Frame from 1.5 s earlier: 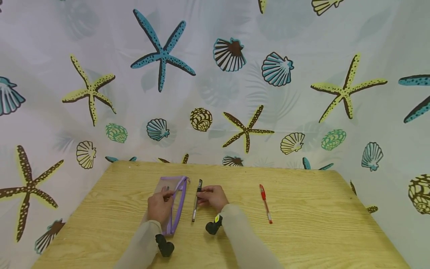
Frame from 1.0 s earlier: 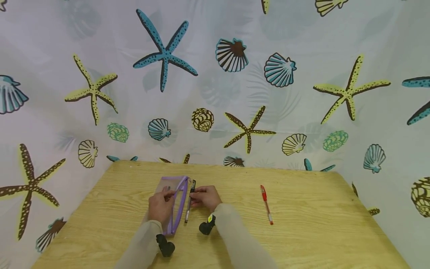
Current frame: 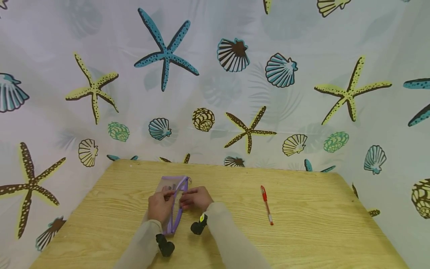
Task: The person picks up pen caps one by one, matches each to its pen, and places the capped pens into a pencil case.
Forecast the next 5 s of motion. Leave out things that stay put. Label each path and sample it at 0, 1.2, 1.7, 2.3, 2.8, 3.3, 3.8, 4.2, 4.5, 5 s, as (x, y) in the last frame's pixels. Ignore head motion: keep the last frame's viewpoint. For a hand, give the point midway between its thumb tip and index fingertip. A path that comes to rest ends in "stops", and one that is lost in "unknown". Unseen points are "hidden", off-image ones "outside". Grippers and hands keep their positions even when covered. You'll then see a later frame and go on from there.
right hand: (185, 192) (189, 192) (194, 190) (211, 187) (232, 185) (248, 185) (262, 186) (268, 191) (268, 194) (265, 198)

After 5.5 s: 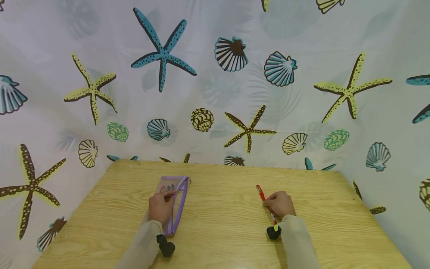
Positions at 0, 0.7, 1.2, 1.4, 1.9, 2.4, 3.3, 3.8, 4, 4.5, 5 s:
red capped pen: (267, 205) (268, 199) (268, 201) (268, 201) (266, 201) (254, 200) (219, 204) (206, 204) (199, 204) (188, 205) (180, 205)
right hand: (263, 200) (265, 194) (266, 193) (266, 193) (264, 192) (254, 191) (221, 194) (207, 195) (202, 194) (191, 196) (182, 198)

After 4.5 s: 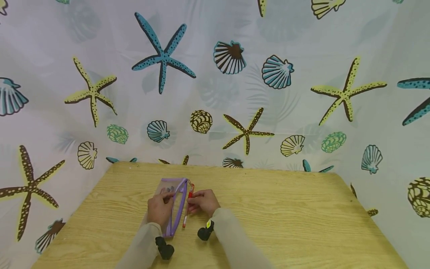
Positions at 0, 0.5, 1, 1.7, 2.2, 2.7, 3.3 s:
right hand: (191, 196) (182, 198) (182, 196) (184, 196) (185, 196) stops

